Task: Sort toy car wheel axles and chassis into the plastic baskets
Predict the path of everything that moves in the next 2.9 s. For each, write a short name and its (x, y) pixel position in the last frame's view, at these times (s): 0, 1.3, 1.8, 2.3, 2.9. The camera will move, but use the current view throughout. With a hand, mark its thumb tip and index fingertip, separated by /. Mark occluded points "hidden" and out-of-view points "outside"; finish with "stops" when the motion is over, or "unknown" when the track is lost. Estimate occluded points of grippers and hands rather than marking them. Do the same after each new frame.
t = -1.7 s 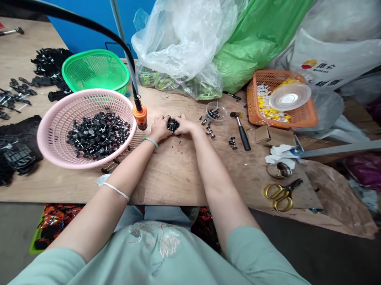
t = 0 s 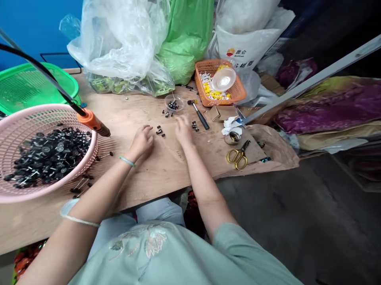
pink plastic basket: (43, 152) (43, 152) (39, 150) (65, 136) (122, 113)
small handful of black wheel axles: (161, 130) (107, 152) hidden hidden hidden
left hand: (153, 135)/(155, 127) (97, 151)/(105, 150) (9, 159)/outside (15, 114)/outside (80, 171)/(74, 164)
right hand: (178, 124)/(176, 117) (105, 156)/(104, 153) (78, 136)/(69, 133) (98, 121)/(106, 131) (133, 124)/(141, 132)

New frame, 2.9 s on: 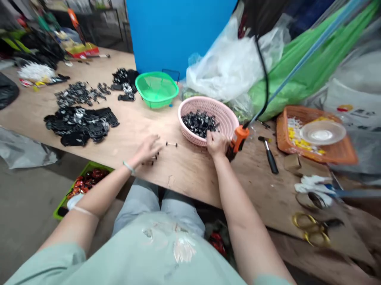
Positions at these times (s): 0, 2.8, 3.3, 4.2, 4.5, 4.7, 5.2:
pink plastic basket: (208, 121) (216, 131) stops
green plastic basket: (157, 88) (154, 96) (143, 107) (154, 108) stops
few long wheel axles: (154, 156) (143, 104) stops
left hand: (163, 144)/(161, 138) (138, 93)/(134, 93) (124, 109)/(121, 108) (88, 96)/(80, 92) (82, 98)/(73, 92) (87, 100)/(81, 93) (82, 95)/(82, 92)
right hand: (210, 132)/(212, 142) (147, 114)/(144, 113) (134, 126)/(128, 125) (100, 105)/(105, 96) (92, 108)/(98, 94) (90, 107)/(94, 93) (84, 99)/(84, 94)

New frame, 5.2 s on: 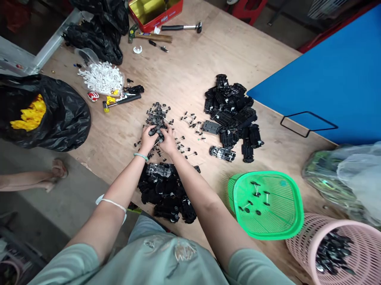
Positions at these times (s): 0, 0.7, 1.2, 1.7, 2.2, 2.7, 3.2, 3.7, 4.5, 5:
handful of black wheel axles: (157, 132) (206, 160) (283, 212) hidden hidden hidden hidden hidden hidden hidden
handful of black wheel axles: hidden hidden (162, 130) (162, 130) (162, 130) (164, 129) (165, 121) (165, 125) (284, 213) hidden
right hand: (159, 141)/(157, 129) (195, 165)/(194, 151) (263, 212)/(269, 197) (219, 162)/(211, 156) (185, 122)/(195, 114) (170, 146)/(176, 125) (165, 133)/(171, 112) (166, 139)/(164, 127) (270, 219)/(277, 203) (218, 174)/(213, 162)

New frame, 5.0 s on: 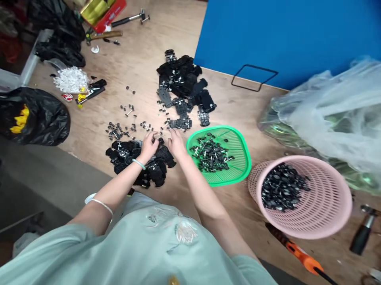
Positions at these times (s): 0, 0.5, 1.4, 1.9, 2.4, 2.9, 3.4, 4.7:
handful of black wheel axles: (124, 128) (124, 128) (118, 115) (131, 119) (130, 115) (215, 152) hidden hidden
left hand: (158, 140)/(159, 133) (125, 126)/(120, 119) (132, 127)/(124, 109) (141, 134)/(138, 117) (143, 129)/(139, 115) (208, 157)/(217, 142) (158, 132)/(157, 126) (144, 121)/(146, 120)
right hand: (172, 138)/(168, 129) (163, 114)/(163, 110) (130, 121)/(129, 115) (144, 131)/(143, 117) (145, 125)/(138, 110) (217, 158)/(222, 139) (183, 125)/(182, 125) (169, 130)/(167, 129)

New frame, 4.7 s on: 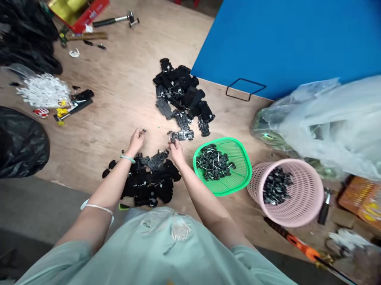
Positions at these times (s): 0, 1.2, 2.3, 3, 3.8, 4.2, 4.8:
small bunch of black wheel axles: (143, 131) (140, 149) (143, 128) (151, 131) (213, 159) hidden hidden
left hand: (143, 135)/(145, 135) (143, 156)/(139, 148) (144, 130)/(141, 127) (151, 132)/(152, 132) (207, 163)/(209, 156) (128, 129)/(128, 124) (123, 130)/(111, 117)
right hand: (171, 144)/(169, 142) (169, 138)/(170, 134) (163, 149)/(165, 147) (152, 131)/(151, 129) (219, 162)/(219, 156) (143, 126)/(139, 124) unknown

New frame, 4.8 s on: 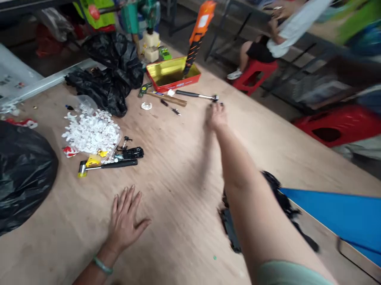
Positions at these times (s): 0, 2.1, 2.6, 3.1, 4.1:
left hand: (146, 216)/(142, 191) outside outside outside outside

